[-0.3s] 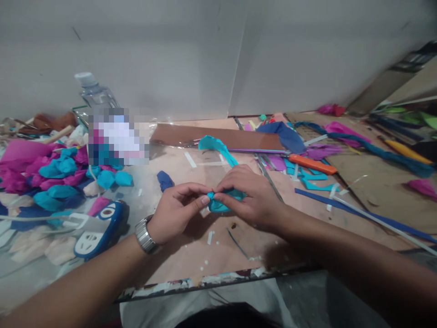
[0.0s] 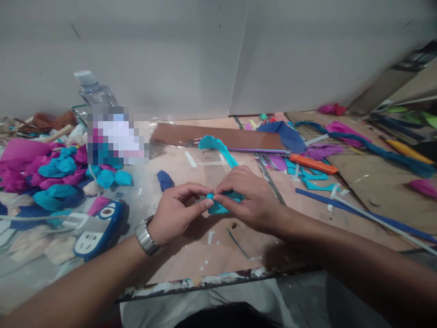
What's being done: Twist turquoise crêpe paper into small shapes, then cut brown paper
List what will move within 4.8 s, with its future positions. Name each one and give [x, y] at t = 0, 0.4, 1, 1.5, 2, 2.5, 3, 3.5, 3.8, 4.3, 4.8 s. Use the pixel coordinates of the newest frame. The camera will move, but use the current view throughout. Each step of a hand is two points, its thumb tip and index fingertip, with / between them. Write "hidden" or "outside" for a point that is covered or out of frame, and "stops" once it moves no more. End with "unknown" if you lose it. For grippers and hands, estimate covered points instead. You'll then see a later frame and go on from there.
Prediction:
turquoise crêpe paper strip: [228, 197] [228, 196] [227, 196] [228, 196] [228, 195] [228, 194] [216, 200] [220, 191] [219, 191] [219, 206] [226, 196]
left hand: [214, 202]/[212, 194] [212, 198]/[213, 193] [212, 197]/[217, 194] [212, 198]/[214, 194] [211, 196]/[212, 192] [212, 196]/[217, 195] [210, 194]/[217, 192] [206, 190]/[206, 183] [209, 191]/[208, 186] [213, 199]/[210, 184] [211, 196]/[209, 183]
right hand: [214, 198]/[216, 198] [214, 198]/[216, 197] [213, 200]/[215, 199] [213, 200]/[217, 199] [214, 198]/[216, 197] [213, 200]/[220, 196] [218, 198]/[208, 193] [225, 187]/[218, 182] [224, 187]/[218, 183] [215, 197]/[207, 194] [213, 199]/[211, 190]

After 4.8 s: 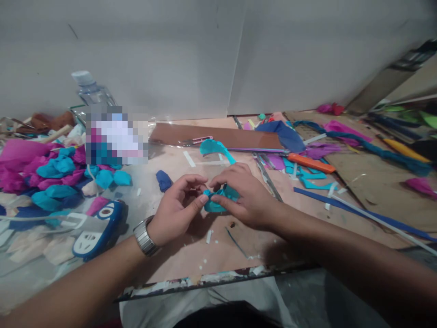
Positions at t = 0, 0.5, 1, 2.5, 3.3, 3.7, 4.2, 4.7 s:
turquoise crêpe paper strip: [224, 195] [224, 195] [225, 194] [218, 195] [225, 199] [223, 198] [220, 206] [216, 193]
left hand: [209, 195]/[207, 183] [208, 195]/[210, 192] [209, 194]/[209, 185] [210, 205]/[212, 190] [213, 200]/[211, 189] [211, 196]/[210, 194] [211, 196]/[208, 188] [215, 202]/[208, 183]
right hand: [212, 198]/[210, 190] [212, 196]/[216, 196] [211, 199]/[218, 196] [213, 199]/[218, 190] [210, 210]/[213, 197] [212, 202]/[217, 197] [213, 199]/[209, 191] [217, 188]/[215, 184]

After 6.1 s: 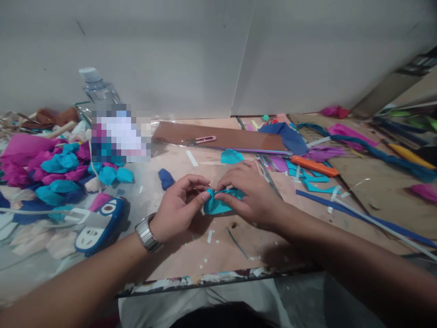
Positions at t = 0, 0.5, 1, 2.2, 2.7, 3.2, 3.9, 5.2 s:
turquoise crêpe paper strip: [218, 203] [219, 204] [219, 206] [217, 200] [220, 197] [222, 199] [222, 198] [214, 189]
left hand: [210, 194]/[209, 184] [211, 193]/[208, 191] [213, 197]/[208, 190] [212, 201]/[217, 176] [213, 200]/[215, 184] [212, 199]/[215, 183] [213, 198]/[210, 192] [205, 187]/[201, 192]
right hand: [215, 196]/[217, 193] [216, 196]/[221, 196] [214, 197]/[220, 196] [214, 201]/[210, 191] [214, 203]/[214, 195] [214, 208]/[212, 194] [216, 198]/[219, 197] [221, 191]/[214, 187]

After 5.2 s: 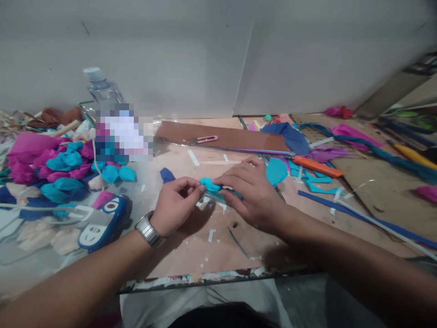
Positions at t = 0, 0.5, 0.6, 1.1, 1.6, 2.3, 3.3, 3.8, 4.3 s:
turquoise crêpe paper strip: [215, 189] [219, 185] [220, 185] [225, 189] [220, 192] [219, 194] [221, 187] [222, 188] [220, 191]
left hand: [207, 186]/[203, 191] [204, 187]/[201, 194] [204, 188]/[200, 195] [215, 204]/[213, 199] [215, 203]/[206, 196] [214, 204]/[203, 198] [212, 197]/[206, 190] [214, 201]/[207, 198] [216, 202]/[206, 202]
right hand: [222, 190]/[215, 186] [225, 182]/[221, 178] [226, 181]/[221, 177] [230, 180]/[221, 176] [226, 183]/[220, 179] [224, 186]/[219, 184] [228, 178]/[225, 175] [226, 179]/[223, 177] [225, 181]/[221, 180]

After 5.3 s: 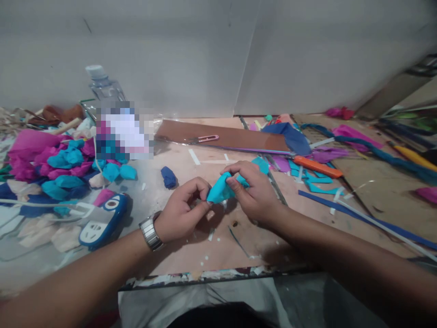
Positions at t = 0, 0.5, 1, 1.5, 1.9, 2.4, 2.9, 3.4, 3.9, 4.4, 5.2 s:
turquoise crêpe paper strip: [221, 188] [220, 188] [221, 186] [217, 194] [218, 203] [220, 195] [222, 194] [222, 198] [220, 198] [220, 197] [219, 201]
left hand: [213, 201]/[204, 201] [213, 196]/[204, 194] [216, 196]/[212, 205] [206, 184]/[208, 184] [215, 196]/[212, 183] [212, 193]/[210, 186] [214, 194]/[210, 187] [215, 192]/[208, 189] [214, 192]/[213, 190] [217, 195]/[217, 195] [211, 191]/[216, 192]
right hand: [227, 178]/[224, 176] [226, 179]/[223, 178] [228, 177]/[225, 175] [219, 187]/[215, 184] [216, 195]/[207, 191] [216, 195]/[219, 190] [216, 193]/[222, 190] [218, 193]/[215, 188] [215, 194]/[219, 189] [214, 204]/[221, 193] [219, 193]/[220, 191]

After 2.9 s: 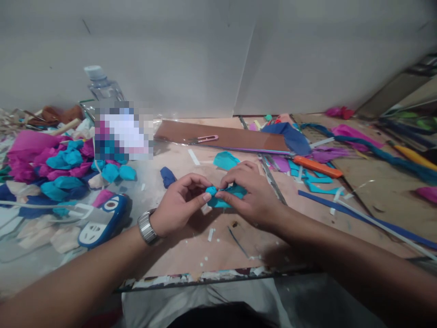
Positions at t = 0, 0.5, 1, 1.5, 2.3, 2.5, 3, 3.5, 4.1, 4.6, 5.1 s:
turquoise crêpe paper strip: [221, 195] [221, 198] [220, 199] [220, 198] [219, 202] [220, 202] [218, 205] [217, 199] [216, 195] [217, 204] [219, 199]
left hand: [214, 194]/[209, 187] [214, 192]/[208, 190] [214, 193]/[212, 191] [216, 196]/[216, 195] [210, 191]/[215, 193] [211, 192]/[217, 195] [210, 194]/[220, 198] [218, 202]/[222, 198] [212, 207]/[219, 190] [216, 198]/[213, 183] [212, 193]/[211, 180]
right hand: [216, 194]/[222, 190] [217, 193]/[215, 188] [214, 195]/[219, 190] [214, 205]/[221, 193] [219, 193]/[219, 192] [217, 194]/[220, 192] [216, 197]/[211, 189] [220, 194]/[212, 191] [221, 187]/[217, 185] [217, 193]/[209, 190] [214, 197]/[214, 189]

